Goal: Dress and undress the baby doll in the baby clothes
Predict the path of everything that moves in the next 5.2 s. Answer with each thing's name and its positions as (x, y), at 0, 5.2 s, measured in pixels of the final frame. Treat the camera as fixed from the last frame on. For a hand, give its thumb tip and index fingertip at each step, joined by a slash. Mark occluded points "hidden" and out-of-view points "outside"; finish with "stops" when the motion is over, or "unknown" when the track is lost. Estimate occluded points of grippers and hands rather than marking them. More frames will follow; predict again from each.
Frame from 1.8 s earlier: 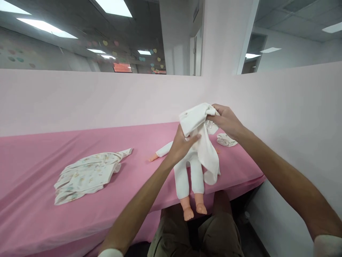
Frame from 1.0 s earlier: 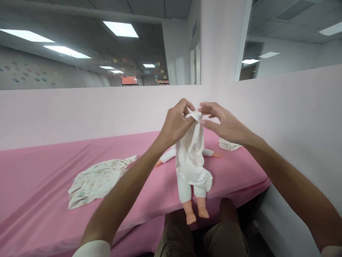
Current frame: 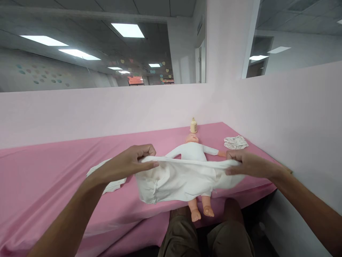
white patterned baby shirt: (186, 178) (175, 162)
left hand: (159, 162)/(147, 164) (184, 149)/(185, 147)

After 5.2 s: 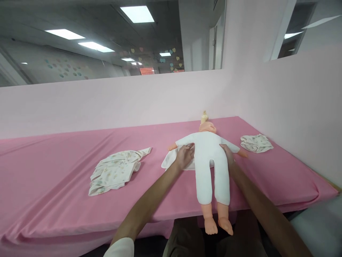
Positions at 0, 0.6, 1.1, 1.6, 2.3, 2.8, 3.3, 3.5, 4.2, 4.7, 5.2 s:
white patterned baby shirt: (184, 161) (184, 161) (186, 159) (183, 159) (179, 158) (183, 157) (185, 155) (188, 153) (188, 148) (218, 153) (219, 154)
baby doll with white body: (210, 158) (206, 161) (207, 162) (208, 163) (208, 163) (209, 162) (208, 161) (207, 160) (204, 158) (199, 156) (200, 158)
left hand: (193, 147)/(195, 145) (191, 147)/(190, 146) (178, 152)/(179, 150) unknown

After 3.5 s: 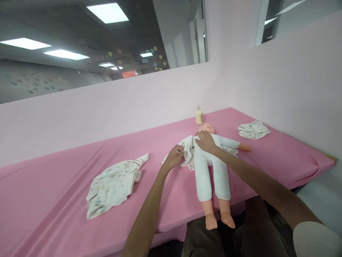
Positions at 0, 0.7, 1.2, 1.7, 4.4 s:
white patterned baby shirt: (190, 152) (188, 147) (219, 146) (221, 148) (219, 141)
baby doll with white body: (210, 156) (207, 155) (201, 153) (203, 155) hidden
left hand: (184, 152)/(184, 149) (226, 147)/(227, 140) (221, 137)/(219, 134) (220, 139)/(219, 136) unknown
right hand: (199, 139)/(198, 138) (234, 150)/(237, 151) (252, 136)/(250, 139) (239, 149)/(247, 150) (229, 142)/(227, 133)

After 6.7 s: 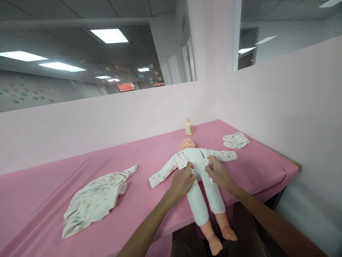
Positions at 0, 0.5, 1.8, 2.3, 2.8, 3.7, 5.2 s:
left hand: (191, 175)/(193, 170) (184, 153)/(184, 154) (184, 152)/(185, 155) (186, 152)/(186, 155) (186, 152)/(186, 154) (185, 153)/(187, 157) (182, 162)/(183, 163)

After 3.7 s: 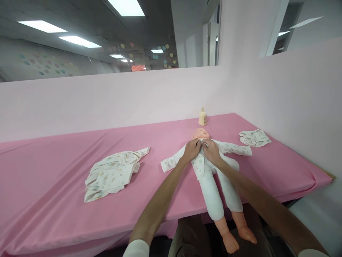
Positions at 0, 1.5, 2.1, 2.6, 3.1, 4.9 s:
left hand: (199, 143)/(200, 147) (196, 152)/(196, 153) (201, 148)/(201, 153) (201, 150)/(202, 153) (202, 151)/(203, 154) (202, 159)/(202, 164)
right hand: (205, 144)/(200, 146) (213, 151)/(209, 152) (211, 147)/(208, 148) (208, 147)/(204, 147) (208, 153)/(201, 150) unknown

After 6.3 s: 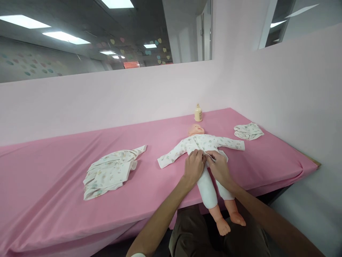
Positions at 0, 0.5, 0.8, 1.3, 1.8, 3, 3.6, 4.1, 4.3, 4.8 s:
left hand: (201, 157)/(203, 159) (201, 156)/(203, 159) (201, 157)/(203, 159) (201, 159)/(203, 159) (200, 157)/(201, 162) (189, 166)/(190, 171) (187, 147)/(187, 149) (186, 161)/(187, 165) (180, 158)/(182, 160) (183, 149)/(179, 152)
right hand: (209, 155)/(204, 155) (209, 154)/(204, 156) (208, 155)/(203, 155) (206, 155)/(203, 156) (208, 160)/(200, 155) (222, 157)/(224, 164) (211, 137)/(212, 139) (222, 153)/(225, 156) (224, 151)/(228, 154) (221, 146)/(226, 149)

